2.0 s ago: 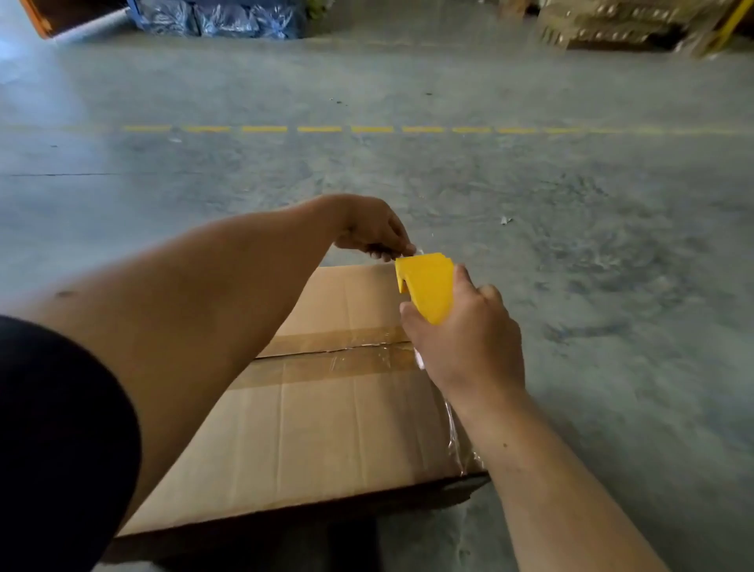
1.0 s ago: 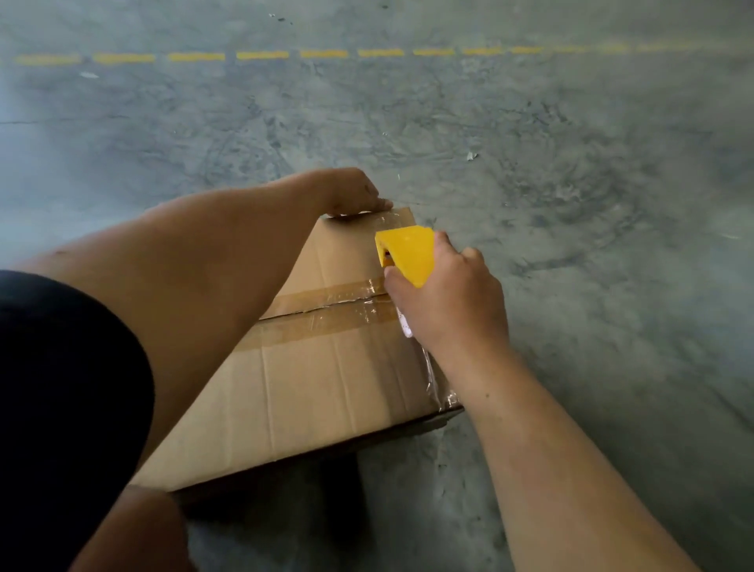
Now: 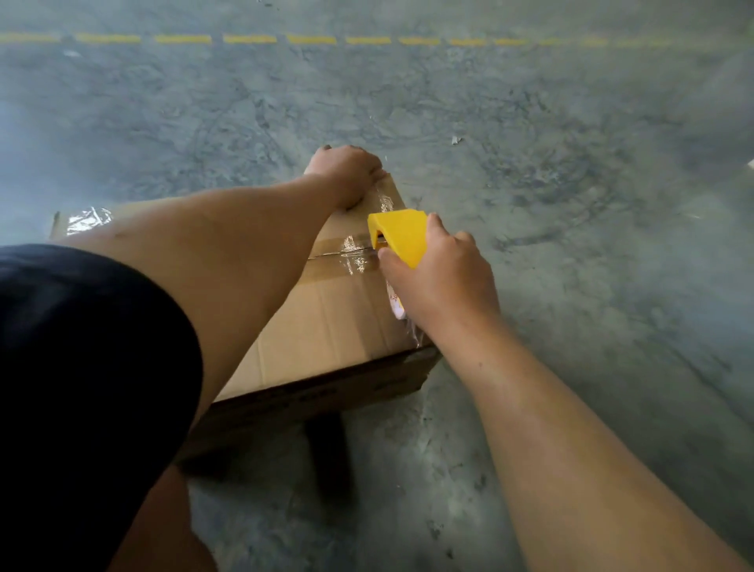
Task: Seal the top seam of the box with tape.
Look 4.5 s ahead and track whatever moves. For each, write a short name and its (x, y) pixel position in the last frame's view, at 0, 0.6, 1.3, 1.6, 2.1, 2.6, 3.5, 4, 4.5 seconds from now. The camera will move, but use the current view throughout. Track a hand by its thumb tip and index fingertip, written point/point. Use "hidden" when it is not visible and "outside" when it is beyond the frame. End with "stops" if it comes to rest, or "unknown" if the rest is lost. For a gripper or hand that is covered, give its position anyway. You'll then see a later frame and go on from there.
yellow tape dispenser: (403, 239) (422, 290) (451, 355) (461, 365) (497, 417) (505, 452) (494, 476) (544, 429) (340, 320)
left hand: (382, 168)/(371, 172) (392, 216)/(378, 180) (422, 256)/(420, 215) (442, 291)/(442, 239) (459, 308)/(447, 243) (479, 350)/(474, 278) (481, 374)/(484, 301) (488, 289)/(467, 282) (308, 239)/(316, 260)
right hand: (385, 242)/(437, 204) (404, 295)/(460, 245) (428, 369)/(492, 309) (441, 377)/(503, 317) (476, 437)/(542, 368) (491, 481)/(546, 405) (490, 482)/(520, 433) (529, 454)/(585, 376) (315, 337)/(373, 247)

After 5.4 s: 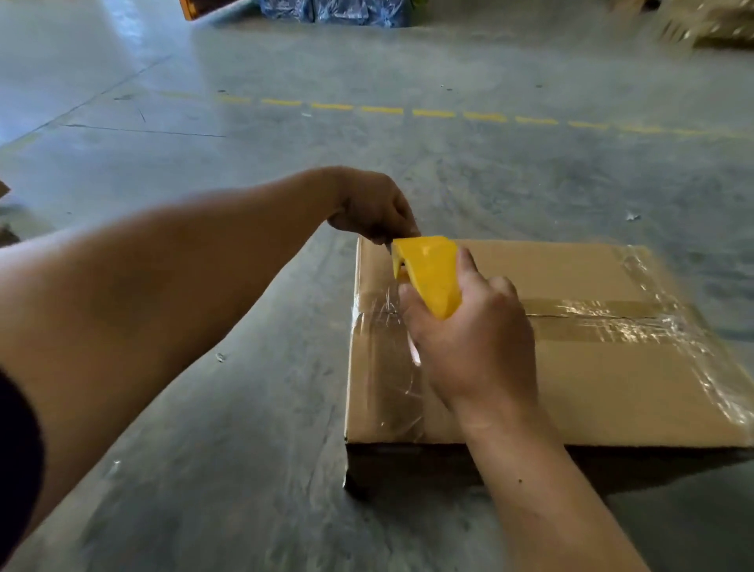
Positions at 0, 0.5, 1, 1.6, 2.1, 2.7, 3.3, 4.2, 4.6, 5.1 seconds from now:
yellow tape dispenser: (431, 276) (395, 278) (394, 274) (394, 289) (400, 323) (406, 361) (430, 418) (475, 487) (476, 434) (482, 486)
left hand: (406, 236)/(410, 239) (396, 220)/(393, 224) (399, 225)/(397, 229) (403, 220)/(392, 221) (420, 246)/(417, 239) (436, 267)/(425, 234) (453, 316)/(468, 276) (475, 384)/(498, 328) (468, 364)/(499, 328) (481, 361)/(506, 324)
right hand: (406, 282)/(467, 233) (368, 279)/(436, 248) (366, 271)/(436, 240) (371, 284)/(433, 257) (372, 330)/(446, 290) (378, 367)/(455, 315) (401, 426)/(484, 374) (445, 506)/(535, 449) (446, 451)/(529, 398) (451, 513)/(544, 451)

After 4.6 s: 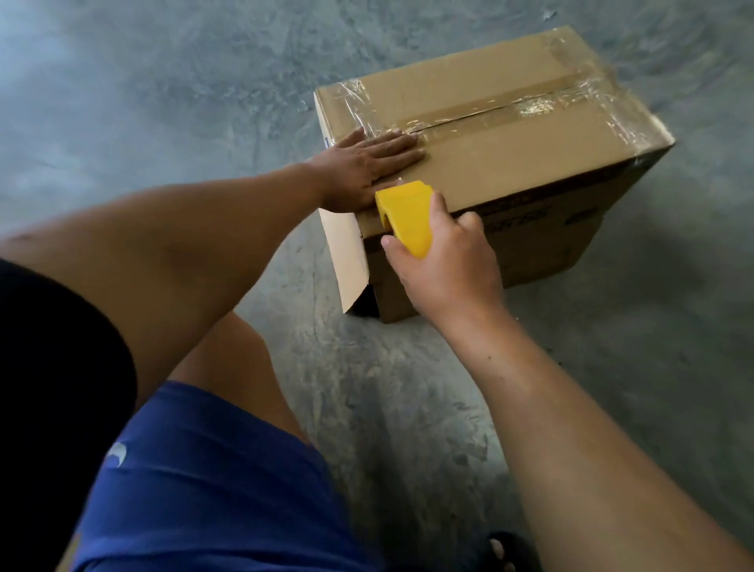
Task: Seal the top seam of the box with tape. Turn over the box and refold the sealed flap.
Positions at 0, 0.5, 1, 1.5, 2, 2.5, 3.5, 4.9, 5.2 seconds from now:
brown cardboard box: (489, 159) (489, 159) (489, 159) (489, 159) (489, 159) (489, 159) (489, 159) (485, 187) (473, 194)
yellow tape dispenser: (408, 217) (419, 247) (433, 288) (424, 288) (431, 282) (494, 221) (681, 190) (630, 278) (630, 278)
left hand: (401, 184)/(420, 148) (410, 179)/(427, 144) (432, 209)/(418, 139) (440, 230)/(427, 162) (416, 247)/(424, 173) (428, 227)/(429, 153) (596, 180)/(621, 107) (398, 136)/(358, 110) (381, 136)/(337, 109)
right hand: (388, 231)/(441, 182) (401, 267)/(455, 213) (418, 304)/(466, 253) (420, 291)/(454, 266) (423, 269)/(449, 264) (469, 223)/(522, 184) (685, 211)/(709, 176) (586, 92)/(609, 61) (574, 112)/(605, 76)

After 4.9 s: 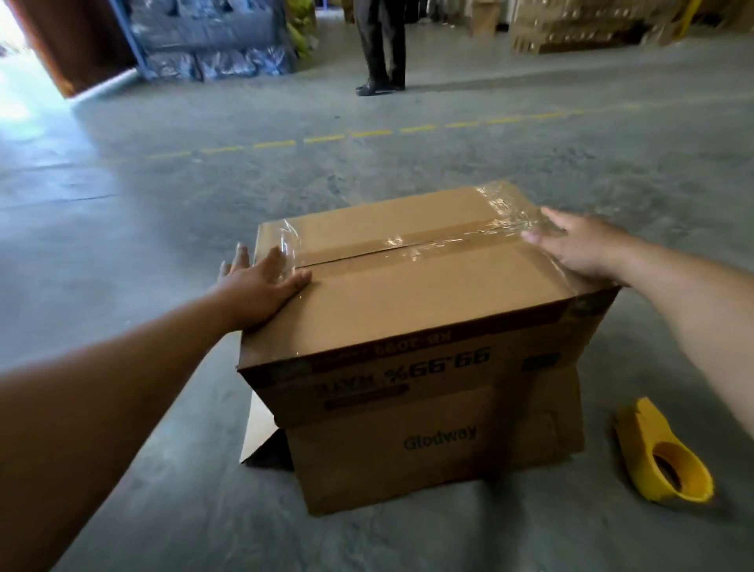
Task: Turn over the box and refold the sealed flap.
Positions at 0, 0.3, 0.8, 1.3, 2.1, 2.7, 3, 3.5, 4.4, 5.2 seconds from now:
brown cardboard box: (424, 330) (405, 339) (365, 275) (376, 222) (381, 327) (376, 321) (374, 336) (371, 339) (368, 334) (389, 339)
left hand: (311, 272)/(282, 248) (292, 272)/(258, 247) (248, 256)/(189, 197) (239, 232)/(180, 173) (247, 281)/(180, 220) (249, 272)/(194, 229) (261, 324)/(218, 276) (238, 298)/(229, 271) (269, 314)/(255, 242) (299, 456)/(254, 376)
right hand: (517, 234)/(540, 209) (505, 252)/(539, 221) (505, 267)/(561, 216) (523, 264)/(595, 214) (510, 307)/(577, 249) (508, 286)/(568, 232) (486, 348)/(533, 294) (515, 318)/(540, 294) (472, 310)/(516, 252) (463, 447)/(516, 385)

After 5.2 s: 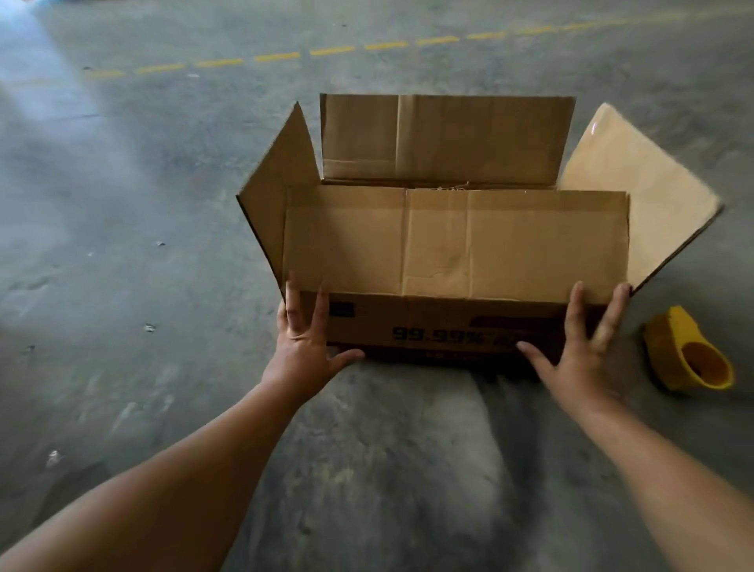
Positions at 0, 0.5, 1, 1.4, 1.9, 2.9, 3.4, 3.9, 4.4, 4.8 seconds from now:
brown cardboard box: (454, 242) (458, 239) (475, 227) (467, 223) (466, 226) (436, 227) (448, 226) (462, 225) (470, 234) (466, 233)
left hand: (366, 352)/(323, 277) (361, 363)/(325, 299) (276, 189)/(249, 153) (281, 188)/(275, 173) (335, 184)/(339, 197) (373, 237)/(358, 197) (384, 213)/(363, 207) (502, 233)/(480, 248) (527, 281)/(559, 238) (550, 322)/(586, 246)
right hand: (520, 343)/(581, 282) (443, 332)/(488, 277) (385, 251)/(402, 197) (409, 262)/(405, 228) (417, 269)/(396, 251) (403, 283)/(399, 249) (400, 286)/(416, 236) (666, 94)/(659, 104) (609, 147)/(590, 158) (524, 222)/(524, 197)

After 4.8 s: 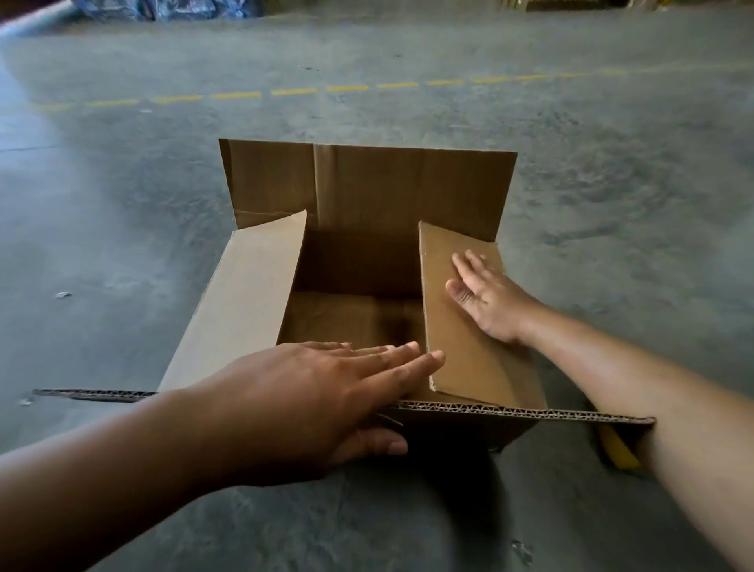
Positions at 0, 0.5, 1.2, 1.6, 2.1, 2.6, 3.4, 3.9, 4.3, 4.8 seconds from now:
brown cardboard box: (365, 307) (362, 306) (338, 323) (325, 323) (347, 312) (358, 314) (360, 312) (352, 346) (355, 335) (354, 332)
left hand: (418, 457)/(466, 351) (415, 425)/(457, 342) (293, 338)/(285, 239) (279, 319)/(298, 250) (318, 281)/(310, 227) (303, 317)/(294, 267) (305, 316)/(269, 245) (305, 326)/(272, 245) (301, 317)/(284, 267) (303, 340)/(289, 275)
right hand: (445, 285)/(452, 253) (438, 317)/(452, 273) (528, 213)/(492, 189) (310, 357)/(334, 276) (337, 293)/(371, 250) (371, 330)/(400, 289) (391, 195)/(428, 158) (385, 298)/(414, 255) (406, 327)/(437, 285) (417, 314)/(449, 276)

